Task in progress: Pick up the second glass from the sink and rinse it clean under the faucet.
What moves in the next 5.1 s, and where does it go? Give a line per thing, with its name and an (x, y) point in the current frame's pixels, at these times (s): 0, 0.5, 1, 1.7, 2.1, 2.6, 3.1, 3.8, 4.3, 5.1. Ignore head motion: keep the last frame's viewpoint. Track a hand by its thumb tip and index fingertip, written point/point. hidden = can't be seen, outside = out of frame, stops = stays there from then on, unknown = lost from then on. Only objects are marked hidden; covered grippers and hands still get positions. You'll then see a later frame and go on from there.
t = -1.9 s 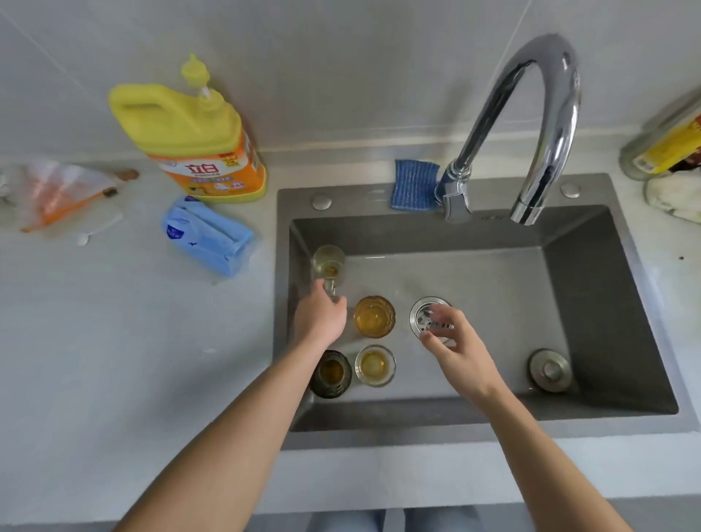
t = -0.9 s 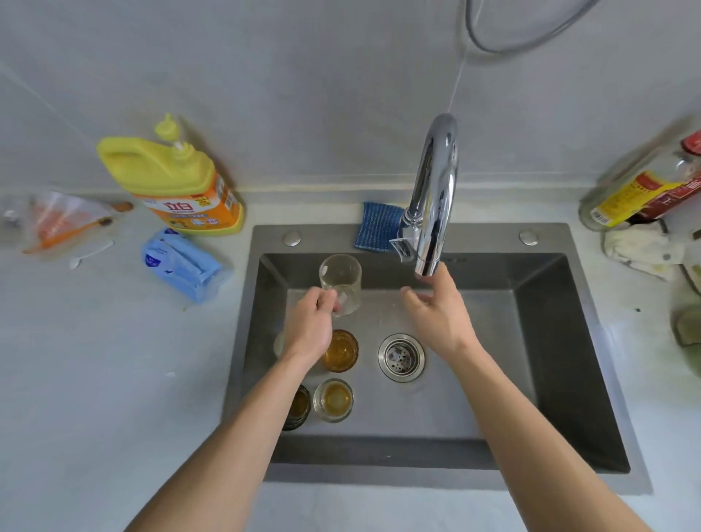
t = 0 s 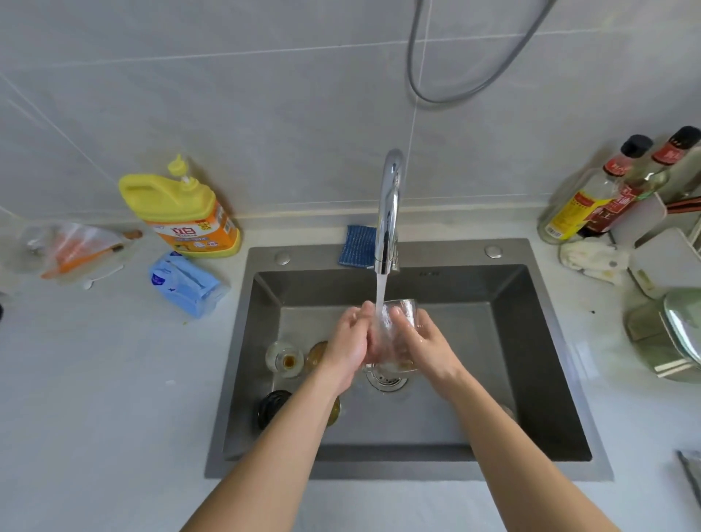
clear glass mug with handle: (393, 333) (378, 320) (373, 319) (374, 321) (370, 330) (373, 335) (375, 343) (370, 337) (369, 330) (364, 306)
left hand: (368, 301)/(378, 324) (355, 296)/(390, 303) (381, 287)/(391, 298) (379, 288)/(389, 304) (375, 287)/(381, 305) (374, 302)/(369, 302) (386, 308)/(371, 309) (373, 295)/(377, 312) (366, 292)/(383, 314) (386, 294)/(392, 302)
right hand: (390, 310)/(390, 320) (373, 294)/(373, 299) (382, 303)/(383, 290) (383, 292)/(387, 317) (393, 292)/(390, 316) (386, 306)/(389, 323) (400, 310)/(391, 336) (391, 292)/(385, 337) (392, 294)/(380, 321) (398, 303)/(382, 297)

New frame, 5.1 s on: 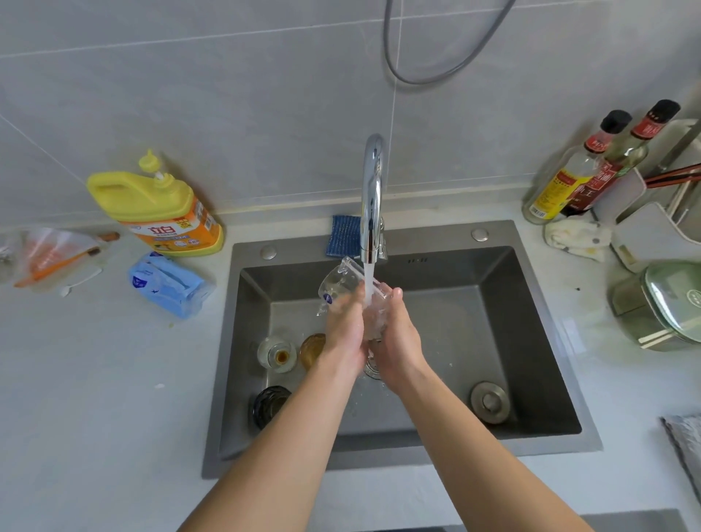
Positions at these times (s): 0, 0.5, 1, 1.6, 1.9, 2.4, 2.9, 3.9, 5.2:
clear glass mug with handle: (353, 296) (371, 319) (352, 324) (363, 318) (362, 311) (358, 314) (361, 316) (371, 317) (360, 324)
left hand: (375, 283)/(381, 291) (343, 278)/(390, 300) (329, 311)/(356, 317) (346, 293)/(364, 315) (343, 288)/(361, 309) (339, 287)/(350, 306) (346, 294)/(359, 311) (369, 308)/(383, 309) (346, 299)/(365, 313)
right hand: (387, 291)/(371, 286) (363, 303)/(381, 276) (358, 323)/(372, 340) (372, 355)/(370, 351) (359, 337)/(370, 332) (347, 338)/(340, 328) (358, 334)/(373, 326) (358, 343)/(385, 296) (373, 316)/(377, 351)

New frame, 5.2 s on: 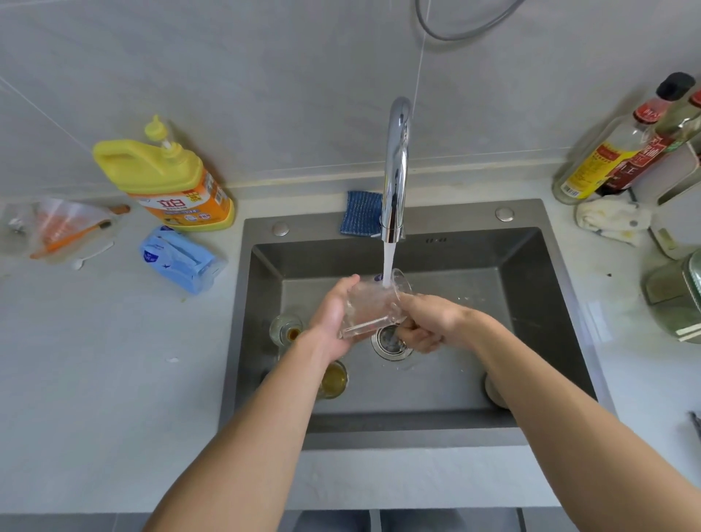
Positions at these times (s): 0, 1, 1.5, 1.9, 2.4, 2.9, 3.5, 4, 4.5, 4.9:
clear glass mug with handle: (375, 306) (369, 297) (399, 297) (394, 293) (376, 284) (389, 292) (370, 302) (375, 292) (388, 298) (388, 301)
left hand: (361, 280)/(380, 294) (350, 298)/(380, 295) (349, 283)/(385, 298) (381, 286)/(403, 297) (354, 249)/(374, 278) (386, 264)/(414, 280) (392, 299)/(391, 284) (397, 279)/(403, 281) (384, 265)/(403, 289) (410, 321)/(396, 275)
right hand: (389, 298)/(393, 336) (378, 293)/(383, 330) (390, 276)/(422, 260) (393, 264)/(407, 258) (368, 290)/(394, 258) (404, 272)/(396, 282) (386, 271)/(395, 295) (395, 258)/(393, 285) (410, 261)/(392, 260) (412, 270)/(389, 260)

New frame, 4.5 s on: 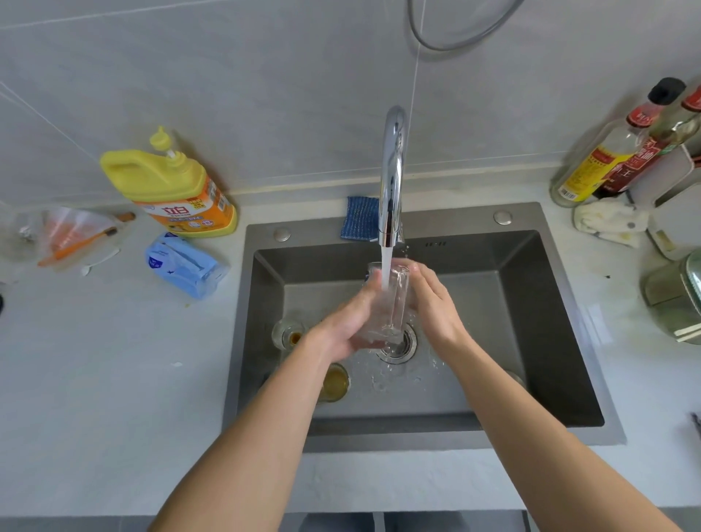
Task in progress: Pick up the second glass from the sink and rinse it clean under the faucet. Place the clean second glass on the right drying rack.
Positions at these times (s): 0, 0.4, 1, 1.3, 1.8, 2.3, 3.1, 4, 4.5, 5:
clear glass mug with handle: (387, 302) (387, 304) (388, 316) (380, 316) (398, 314) (413, 309) outside hidden hidden hidden
chrome faucet lever: (400, 234) (400, 234) (379, 232) (384, 233) (384, 233) (384, 233) (384, 233) hidden hidden hidden
left hand: (382, 269)/(401, 292) (409, 324)/(395, 278) (406, 295)/(398, 310) (389, 283)/(397, 317) (414, 284)/(404, 306) (416, 326)/(414, 284) outside unknown
right hand: (408, 265)/(391, 263) (410, 274)/(387, 264) (395, 236)/(382, 233) (389, 260)/(383, 256) (427, 292)/(420, 310) (462, 326)/(442, 313) outside unknown

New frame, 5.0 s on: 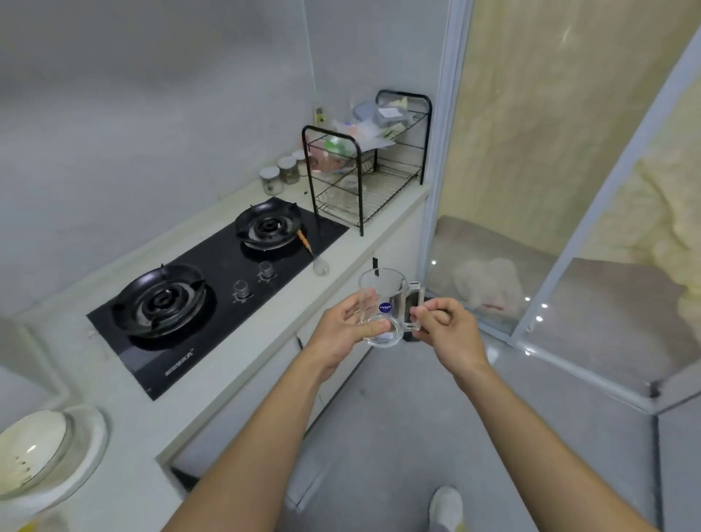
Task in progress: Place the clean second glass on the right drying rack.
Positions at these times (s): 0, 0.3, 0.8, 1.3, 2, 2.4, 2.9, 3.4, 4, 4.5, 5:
clear glass mug with handle: (383, 307) (435, 242) (445, 194) (416, 173) (413, 171) (400, 160) (383, 171) (380, 172) (381, 169) (381, 169) hidden
left hand: (391, 327)/(375, 294) (449, 256)/(425, 237) (453, 204)/(442, 192) (428, 166)/(405, 179) (407, 153)/(407, 180) (391, 175)/(395, 184) (385, 172)/(389, 168) (382, 174)/(385, 173) (396, 200)/(385, 199) (448, 294)/(425, 311) (517, 437)/(485, 481)
right hand: (418, 311)/(423, 314) (462, 245)/(467, 246) (461, 208)/(468, 194) (426, 178)/(423, 180) (422, 175)/(423, 180) (405, 166)/(410, 175) (380, 176)/(377, 182) (379, 179)/(377, 184) (427, 172)/(416, 167) (415, 213)/(401, 207) (406, 296)/(383, 291)

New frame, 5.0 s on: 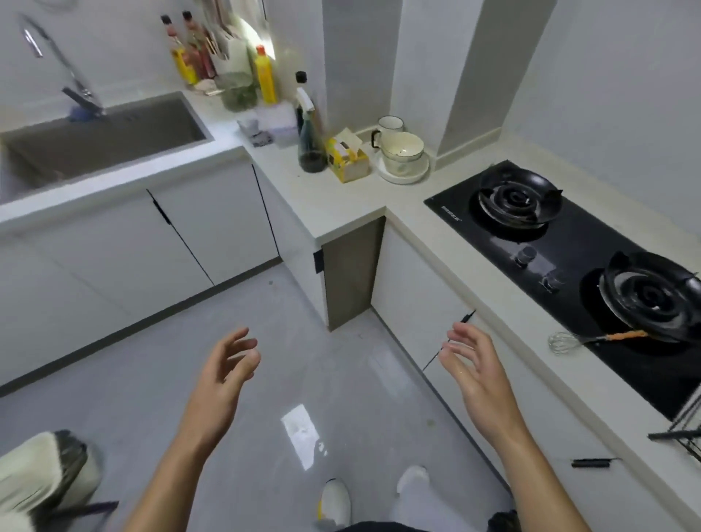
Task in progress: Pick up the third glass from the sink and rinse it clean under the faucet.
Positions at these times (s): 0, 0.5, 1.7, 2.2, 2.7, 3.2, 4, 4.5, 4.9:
clear footed glass: hidden hidden (52, 185) (52, 185) (52, 185) (52, 185) (48, 182) (31, 146) (57, 110)
left hand: (255, 354)/(252, 329) (199, 308)/(192, 297) (61, 208)/(60, 207) (45, 170)/(44, 178) (50, 139)/(43, 144) (9, 132)/(8, 136) (62, 177)/(32, 183) (47, 142)/(20, 141) (59, 97)/(47, 107)
right hand: (441, 352)/(451, 327) (362, 258)/(362, 239) (198, 181)/(199, 171) (170, 145)/(168, 139) (139, 104)/(137, 100) (100, 107)/(102, 104) (95, 149)/(92, 144) (86, 115)/(88, 110) (65, 91)/(58, 83)

